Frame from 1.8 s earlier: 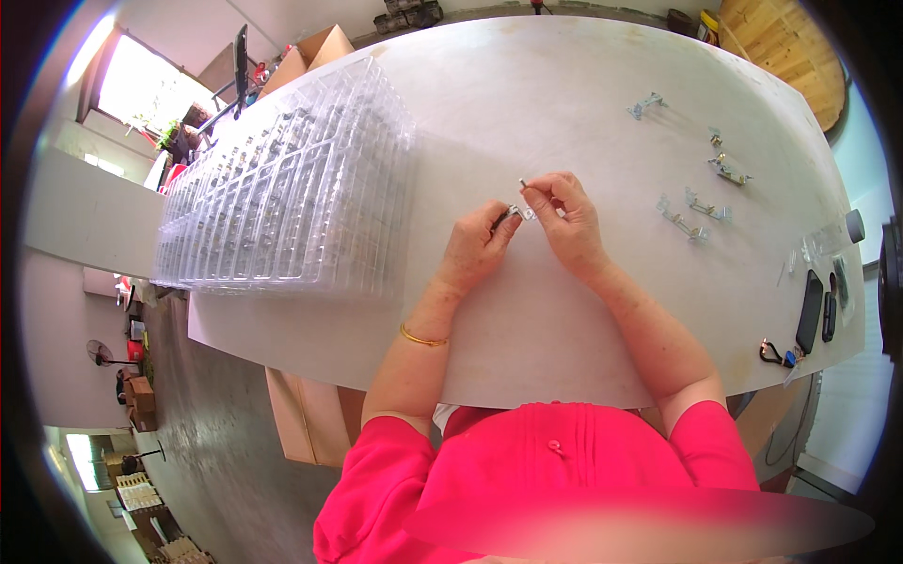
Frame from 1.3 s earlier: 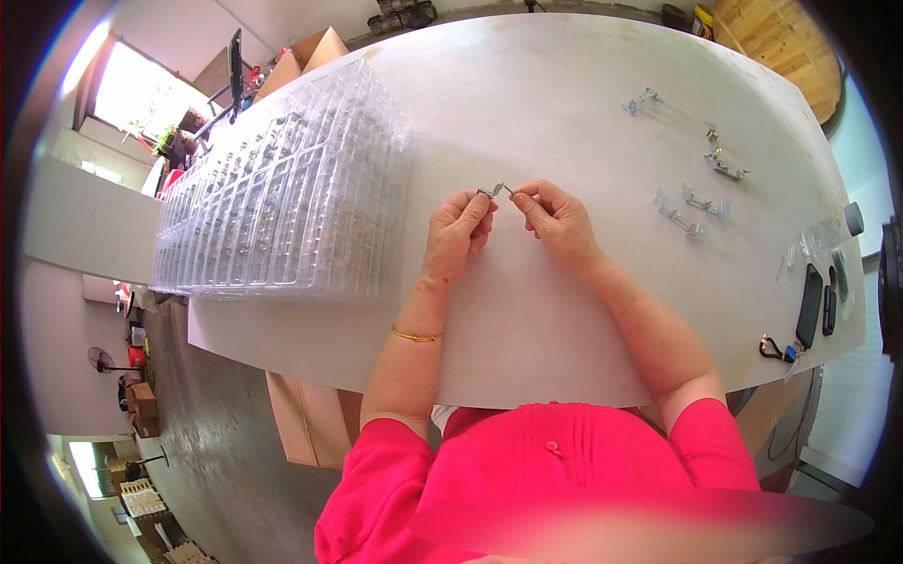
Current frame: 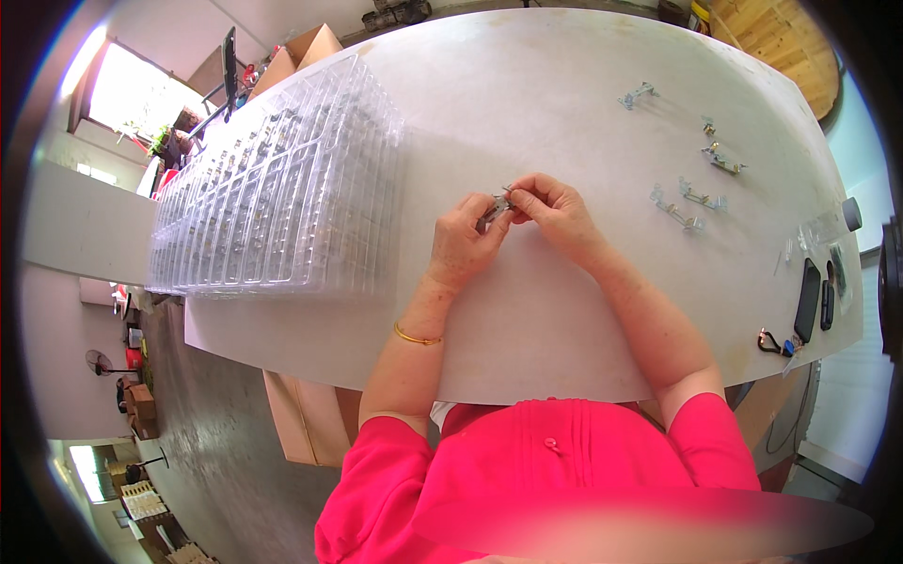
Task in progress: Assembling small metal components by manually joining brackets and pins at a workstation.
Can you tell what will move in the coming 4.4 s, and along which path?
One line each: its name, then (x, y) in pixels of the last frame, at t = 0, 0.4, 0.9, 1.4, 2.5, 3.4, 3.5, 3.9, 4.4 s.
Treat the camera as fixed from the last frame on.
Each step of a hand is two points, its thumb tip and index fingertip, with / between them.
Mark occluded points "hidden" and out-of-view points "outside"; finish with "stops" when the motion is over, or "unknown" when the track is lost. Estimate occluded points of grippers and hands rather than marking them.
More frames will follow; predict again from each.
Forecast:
thin metal pin: (506, 190) (521, 164) (509, 185) (518, 184) (527, 171) (521, 175) (521, 177) (509, 178) hidden
small metal bracket: (497, 207) (508, 185) (501, 180) (502, 178) (484, 168) (277, 195) (278, 195) hidden hidden
left hand: (505, 211)/(497, 208) (498, 208)/(501, 207) (499, 200)/(489, 189) (494, 196)/(487, 188) (476, 188)/(468, 187) (268, 208)/(265, 220) (270, 209)/(266, 220) (291, 196)/(283, 206) (585, 122)/(587, 107)
right hand: (515, 193)/(509, 196) (532, 173)/(526, 173) (522, 194)/(518, 187) (528, 195)/(527, 193) (534, 179)/(529, 182) (529, 183)/(524, 186) (528, 183)/(523, 187) (520, 186)/(516, 189) (499, 208)/(492, 203)

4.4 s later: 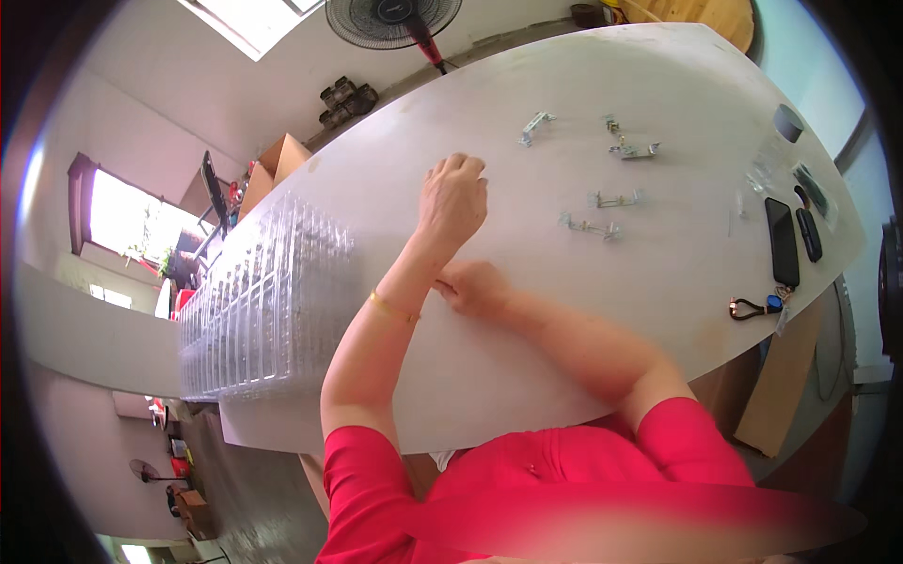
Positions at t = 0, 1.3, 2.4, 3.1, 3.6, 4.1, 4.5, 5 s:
thin metal pin: hidden (434, 264) (447, 260) (465, 241) (448, 259) stops
small metal bracket: (536, 127) (411, 206) (433, 272) (442, 276) (427, 267) (426, 267) (441, 272) (443, 280)
left hand: (480, 181)/(479, 167) (407, 220)/(406, 191) (430, 280)/(429, 267) (442, 284)/(442, 275) (419, 278)/(428, 270) (417, 279)/(425, 270) (428, 283)/(434, 272) (433, 289)/(438, 278)
right hand: (438, 281)/(433, 278) (445, 266)/(445, 265) (458, 263)/(456, 258) (468, 249)/(467, 247) (454, 264)/(457, 265) (454, 266)/(456, 268) (459, 264)/(458, 265) (454, 263)/(449, 269)

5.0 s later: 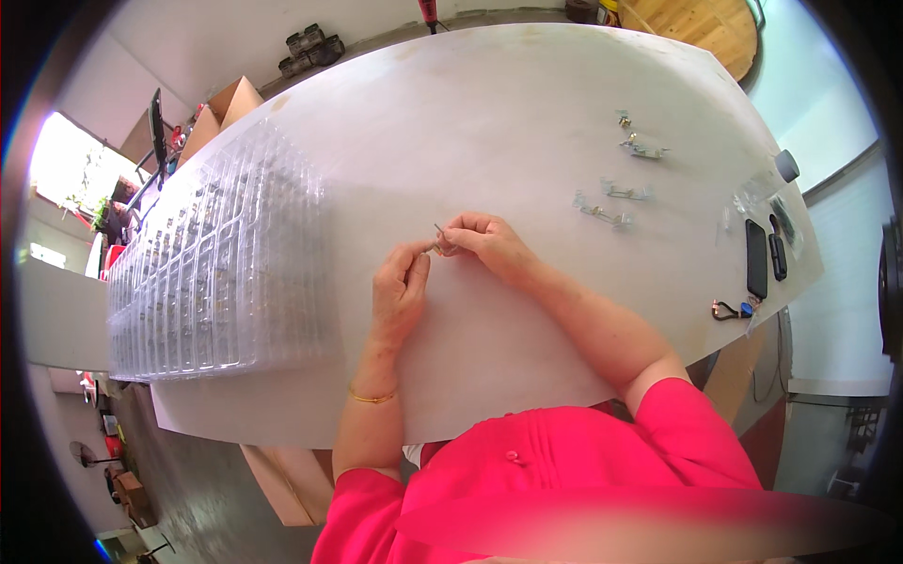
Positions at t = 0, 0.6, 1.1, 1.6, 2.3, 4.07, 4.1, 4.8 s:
thin metal pin: (439, 228) (446, 218) (452, 208) (424, 239) (427, 239) (433, 234) stops
small metal bracket: (439, 247) (430, 244) (423, 237) (415, 239) (418, 240) (422, 239) (421, 238) (446, 248)
left hand: (422, 256)/(430, 244) (413, 245)/(428, 246) (407, 243)/(418, 217) (404, 241)/(425, 249) (407, 242)/(425, 252) (406, 241)/(426, 251) (407, 241)/(426, 252) (437, 253)/(439, 253)
right hand: (450, 229)/(442, 235) (447, 239)/(445, 240) (462, 211)/(453, 220) (437, 243)/(434, 245) (441, 243)/(441, 246) (444, 238)/(439, 238) (444, 238)/(439, 238) (453, 234)/(441, 239)

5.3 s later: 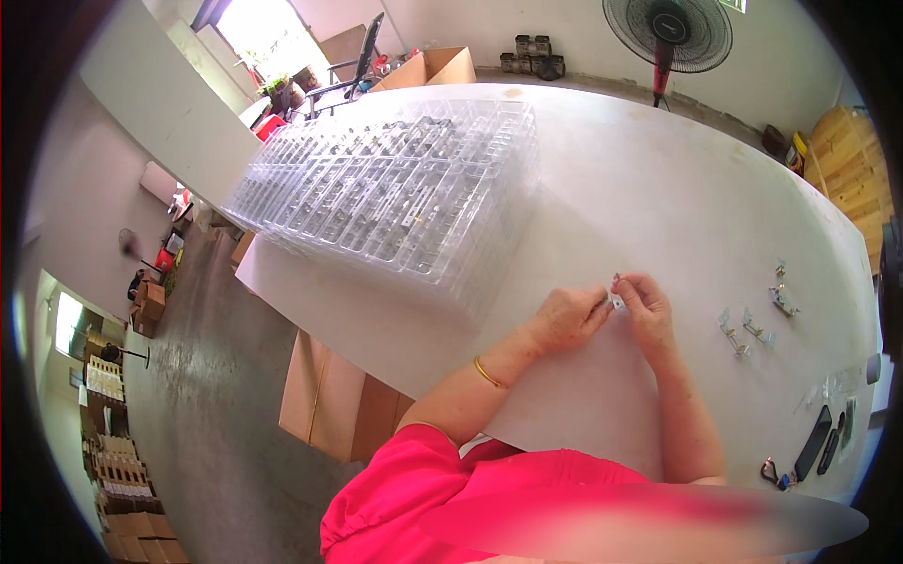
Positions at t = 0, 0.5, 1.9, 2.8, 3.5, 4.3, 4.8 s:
thin metal pin: (615, 279) (625, 278) (599, 291) hidden hidden (638, 257) (634, 258)
small metal bracket: (612, 300) (604, 292) (599, 267) (609, 284) (634, 263) (451, 109) (462, 120)
left hand: (607, 307)/(597, 306) (604, 301)/(601, 294) (597, 292)/(597, 269) (602, 297)/(597, 285) (610, 287)/(608, 273) (444, 113)/(430, 118) (450, 124)/(437, 120)
right hand: (620, 284)/(616, 281) (629, 283)/(623, 284) (609, 298)/(608, 294) (634, 274)/(627, 273) (650, 267)/(643, 266) (641, 264)/(633, 266) (638, 266)/(630, 266)

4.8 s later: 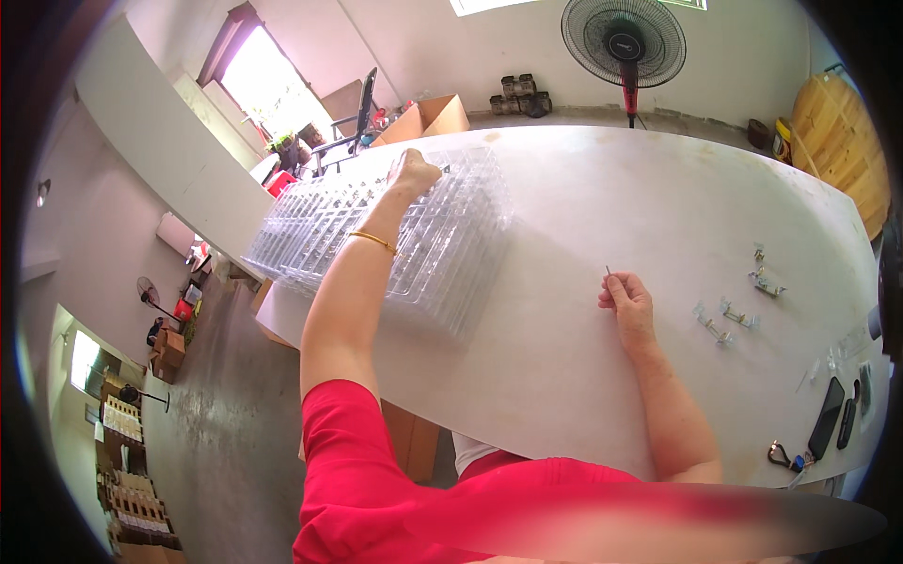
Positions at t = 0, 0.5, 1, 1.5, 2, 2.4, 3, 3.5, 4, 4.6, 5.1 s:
thin metal pin: (608, 271) (604, 272) (573, 281) (561, 297) (575, 296) (587, 295) (603, 293) (665, 265) (581, 291) (593, 271) (564, 275)
small metal bracket: (711, 324) (711, 324) (711, 324) (716, 336) (667, 292) (572, 273) (589, 335) (561, 323) (575, 307) (575, 294) (545, 275)
small metal bracket: (738, 316) (738, 316) (738, 316) (742, 320) (686, 291) (593, 253) (606, 309) (653, 281) stops
left hand: (431, 173)/(421, 172) (431, 176)/(422, 169) (554, 191)/(543, 178) (708, 337)/(723, 326) (658, 292)/(665, 287) (563, 274)/(570, 272) (588, 343)/(595, 333) (575, 322)/(575, 315) (578, 315)/(567, 311) (567, 294)/(576, 304) (536, 276)/(546, 281)
right hand: (612, 277)/(606, 279) (608, 277)/(603, 280) (581, 287)/(578, 285) (565, 315)/(565, 307) (556, 312)/(557, 304) (588, 309)/(584, 316) (614, 295)/(614, 292) (672, 269)/(673, 266) (587, 296)/(584, 294) (596, 280)/(592, 278) (573, 285)/(570, 281)

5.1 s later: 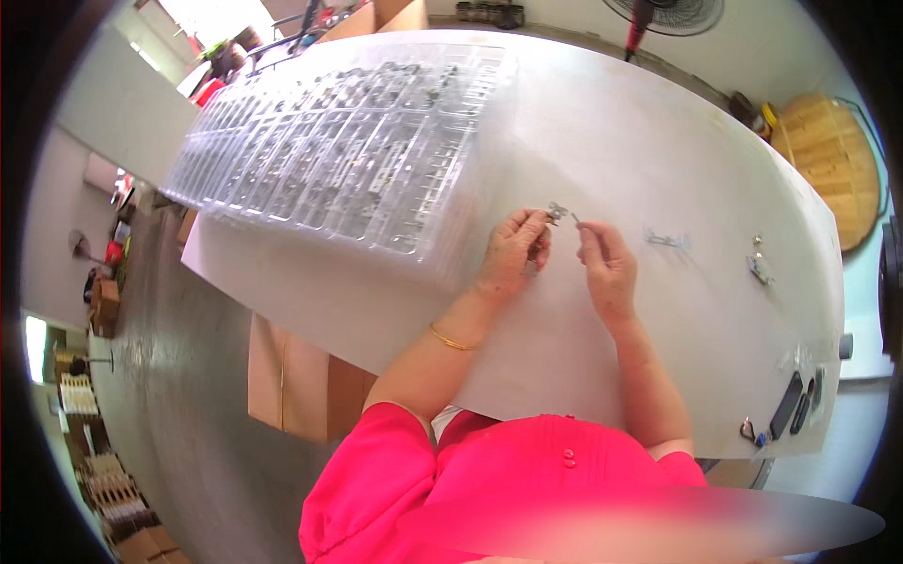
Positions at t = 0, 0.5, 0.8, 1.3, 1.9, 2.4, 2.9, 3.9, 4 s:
thin metal pin: (576, 219) (578, 233) (581, 238) (574, 235) (590, 226) (576, 236) (570, 237) hidden hidden
small metal bracket: (555, 216) (565, 229) (566, 235) (570, 246) (561, 224) (563, 230) (565, 243) (558, 247) (549, 258)
left hand: (542, 214)/(552, 222) (553, 225)/(559, 230) (555, 230)/(557, 230) (566, 244)/(566, 241) (547, 221)/(556, 228) (549, 227)/(557, 231) (556, 243)/(559, 237) (559, 241)/(556, 245) (555, 238)/(558, 244)
right hand: (585, 232)/(581, 227) (585, 243)/(584, 238) (588, 249)/(591, 235) (580, 247)/(579, 238) (593, 238)/(592, 236) (583, 246)/(583, 244) (582, 248)/(579, 241) (573, 256)/(571, 255) (579, 252)/(575, 253)

